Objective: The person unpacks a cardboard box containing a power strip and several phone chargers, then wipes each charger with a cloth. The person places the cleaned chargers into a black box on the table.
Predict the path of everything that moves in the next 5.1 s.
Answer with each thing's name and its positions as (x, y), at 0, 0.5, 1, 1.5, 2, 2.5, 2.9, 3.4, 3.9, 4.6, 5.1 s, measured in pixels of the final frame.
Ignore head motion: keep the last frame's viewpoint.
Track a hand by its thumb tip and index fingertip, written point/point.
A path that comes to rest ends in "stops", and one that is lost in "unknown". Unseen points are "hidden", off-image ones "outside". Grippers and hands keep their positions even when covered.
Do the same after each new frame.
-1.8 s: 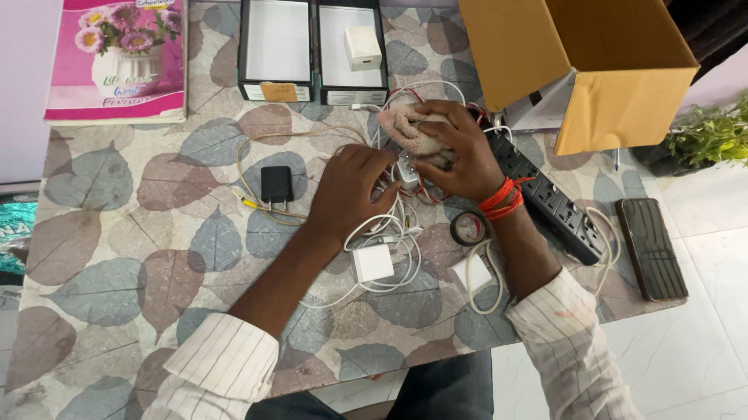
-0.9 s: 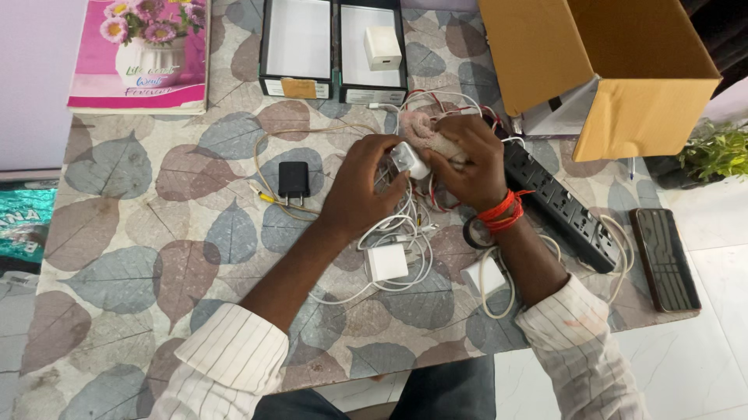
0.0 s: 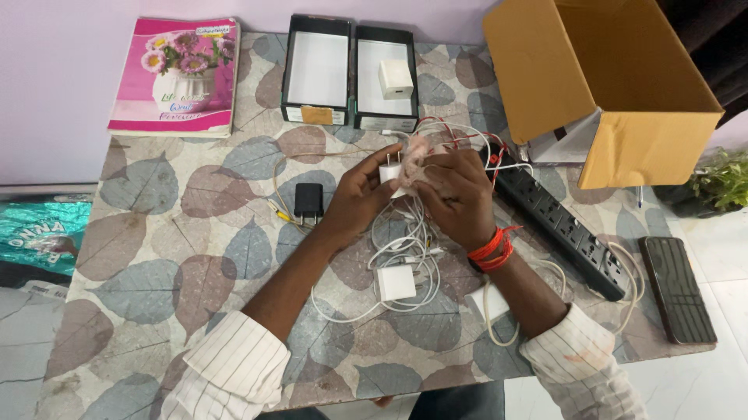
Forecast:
pale pink cleaning cloth: (421, 163) (419, 175) (427, 170) (433, 170) (432, 173) (425, 180) (421, 178) (420, 177) (424, 180) (443, 181) (422, 181)
left hand: (401, 184)/(401, 146) (398, 185)/(398, 152) (406, 203)/(404, 155) (406, 205)/(404, 159) (406, 206)/(404, 161) (408, 207)/(398, 163) (412, 208)/(403, 162) (415, 215)/(401, 171) (417, 219)/(398, 177) (414, 213)/(410, 161) (415, 208)/(399, 161)
right hand: (419, 186)/(425, 171) (407, 196)/(412, 178) (415, 184)/(428, 169) (420, 177)/(440, 170) (418, 179)/(432, 167) (415, 191)/(426, 182) (413, 196)/(427, 188) (408, 196)/(423, 191) (416, 190)/(431, 179) (423, 180)/(441, 173) (413, 191)/(422, 183)

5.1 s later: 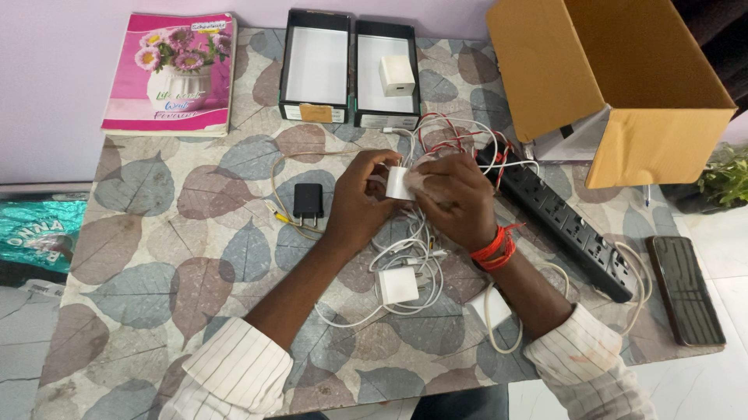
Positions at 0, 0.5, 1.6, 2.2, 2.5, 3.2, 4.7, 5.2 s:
left hand: (416, 208)/(399, 160) (415, 208)/(395, 153) (413, 210)/(399, 145) (407, 207)/(402, 148) (413, 203)/(399, 143) (406, 192)/(391, 148) (407, 194)/(392, 154) (408, 203)/(397, 155)
right hand: (413, 192)/(423, 183) (411, 203)/(428, 192) (415, 188)/(431, 181) (405, 203)/(417, 197) (410, 191)/(423, 181) (408, 207)/(418, 200) (416, 185)/(430, 181) (416, 185)/(429, 183)

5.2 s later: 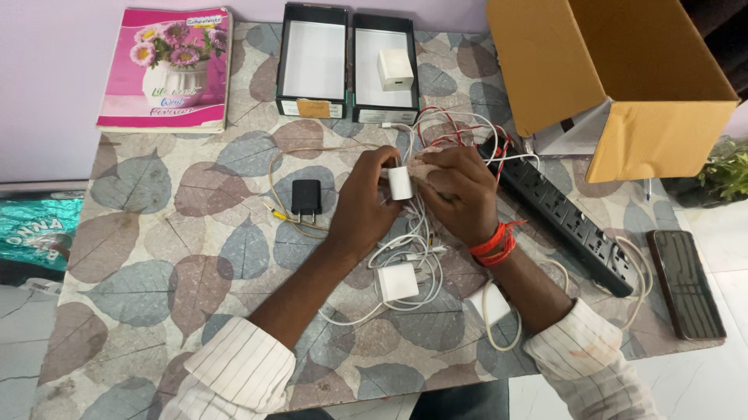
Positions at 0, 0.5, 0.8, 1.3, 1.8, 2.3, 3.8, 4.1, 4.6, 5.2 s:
pale pink cleaning cloth: (425, 170) (420, 174) (419, 174) (414, 181) (409, 189) (418, 171) (421, 170) (415, 175) (411, 185) (436, 170)
small rounded white charger: (400, 183) (397, 179) (396, 179) (394, 177) (390, 173) (394, 163) (401, 170) (398, 165) (395, 164) (407, 165)
left hand: (407, 200)/(396, 152) (405, 198)/(388, 145) (403, 191)/(388, 147) (402, 189)/(386, 149) (390, 181)/(382, 144) (403, 183)/(387, 144) (393, 194)/(398, 148) (391, 189)/(395, 145) (392, 184)/(383, 139) (416, 198)/(400, 139)
right hand: (415, 182)/(428, 181) (409, 192)/(418, 188) (411, 189)/(415, 181) (407, 193)/(411, 184) (404, 205)/(410, 196) (414, 193)/(423, 187) (412, 185)/(422, 182) (410, 198)/(419, 190) (407, 210)/(418, 204) (426, 181)/(445, 178)

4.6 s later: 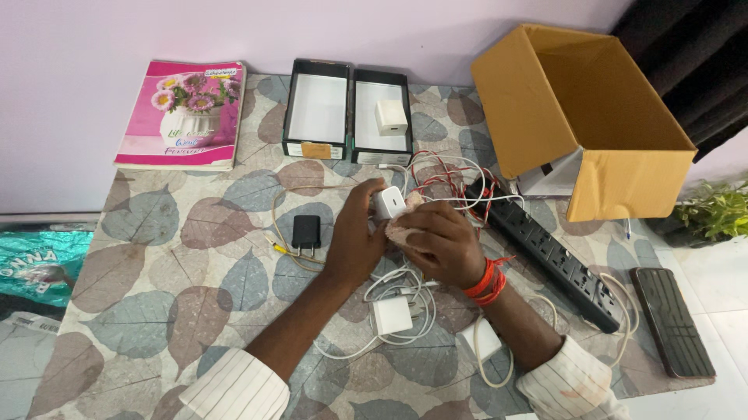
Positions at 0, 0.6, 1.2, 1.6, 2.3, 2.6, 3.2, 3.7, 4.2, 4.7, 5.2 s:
pale pink cleaning cloth: (406, 223) (428, 209) (428, 211) (427, 214) (426, 209) (419, 214) (415, 217) (417, 218) (425, 215) (427, 219) (411, 205)
small rounded white charger: (390, 203) (402, 204) (398, 201) (396, 202) (404, 212) (397, 214) (394, 205) (396, 206) (387, 214) (397, 217) (389, 231)
left hand: (388, 221)/(381, 181) (410, 235)/(396, 181) (406, 229)/(389, 182) (403, 230)/(387, 180) (407, 244)/(406, 195) (408, 238)/(401, 195) (401, 221)/(392, 187) (403, 223)/(390, 186) (411, 233)/(391, 199) (415, 242)/(390, 197) (404, 224)/(392, 213)
right hand: (402, 245)/(412, 240) (419, 219)/(436, 217) (417, 219)/(433, 215) (412, 224)/(429, 221) (417, 215)/(429, 211) (410, 230)/(424, 226) (418, 236)/(421, 230) (419, 235)/(424, 230) (420, 223)/(428, 220) (415, 234)/(417, 201) (400, 252)/(411, 237)

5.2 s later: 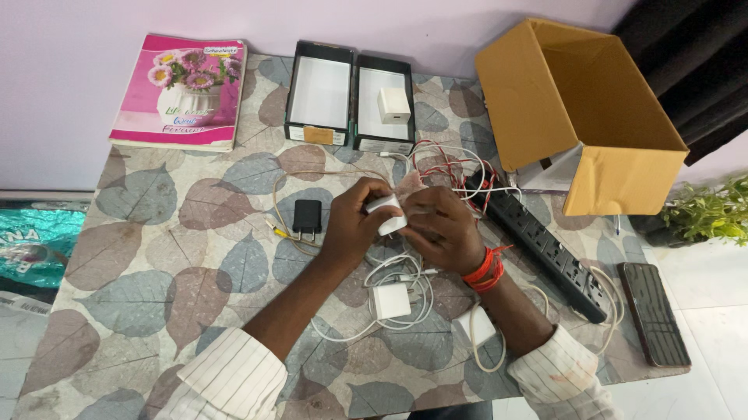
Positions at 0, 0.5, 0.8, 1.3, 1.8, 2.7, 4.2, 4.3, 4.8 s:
pale pink cleaning cloth: (410, 189) (418, 215) (424, 212) (420, 207) (424, 208) (423, 207) (426, 200) (438, 196) (420, 226)
small rounded white charger: (387, 215) (422, 183) (410, 114) (383, 112) (381, 93) (388, 89) (392, 97) stops
left hand: (402, 208)/(390, 197) (395, 203)/(394, 190) (401, 211)/(398, 198) (399, 209)/(396, 198) (401, 208)/(398, 198) (402, 206)/(398, 196) (388, 194)/(389, 184) (389, 194)/(389, 185) (397, 326)/(385, 290)
right hand: (397, 236)/(409, 221) (425, 199)/(436, 198) (419, 130)/(429, 127) (389, 125)/(397, 119) (386, 108)/(393, 96) (400, 105)/(406, 83) (433, 203)/(442, 177) (445, 191)/(456, 171) (417, 240)/(418, 210)

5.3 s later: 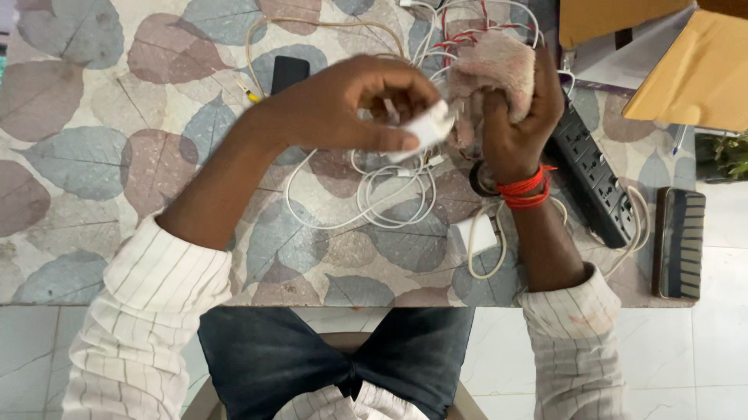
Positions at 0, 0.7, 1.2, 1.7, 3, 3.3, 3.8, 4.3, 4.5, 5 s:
pale pink cleaning cloth: (491, 76) (450, 85) (444, 74) (451, 76) (443, 74) (446, 74) (454, 76) stops
square white charger: (423, 129) (425, 58) (426, 65) (430, 70) (427, 69) (425, 68) (426, 70) (423, 66) (423, 63) (419, 58)
left hand: (416, 151)/(440, 117) (411, 72)/(424, 28) (424, 93)/(435, 38) (427, 107)/(435, 48) (426, 111)/(433, 49) (427, 110)/(427, 50) (427, 113)/(429, 50) (425, 113)/(433, 38) (425, 113)/(430, 36) (423, 107)/(420, 35)
right hand: (500, 93)/(502, 58) (430, 112)/(440, 67) (435, 101)/(443, 94) (440, 102)/(453, 84) (426, 99)/(438, 84) (428, 98)/(447, 90) (438, 92)/(457, 80) (436, 94)/(455, 82) (441, 89)/(463, 81) (440, 94)/(455, 83)

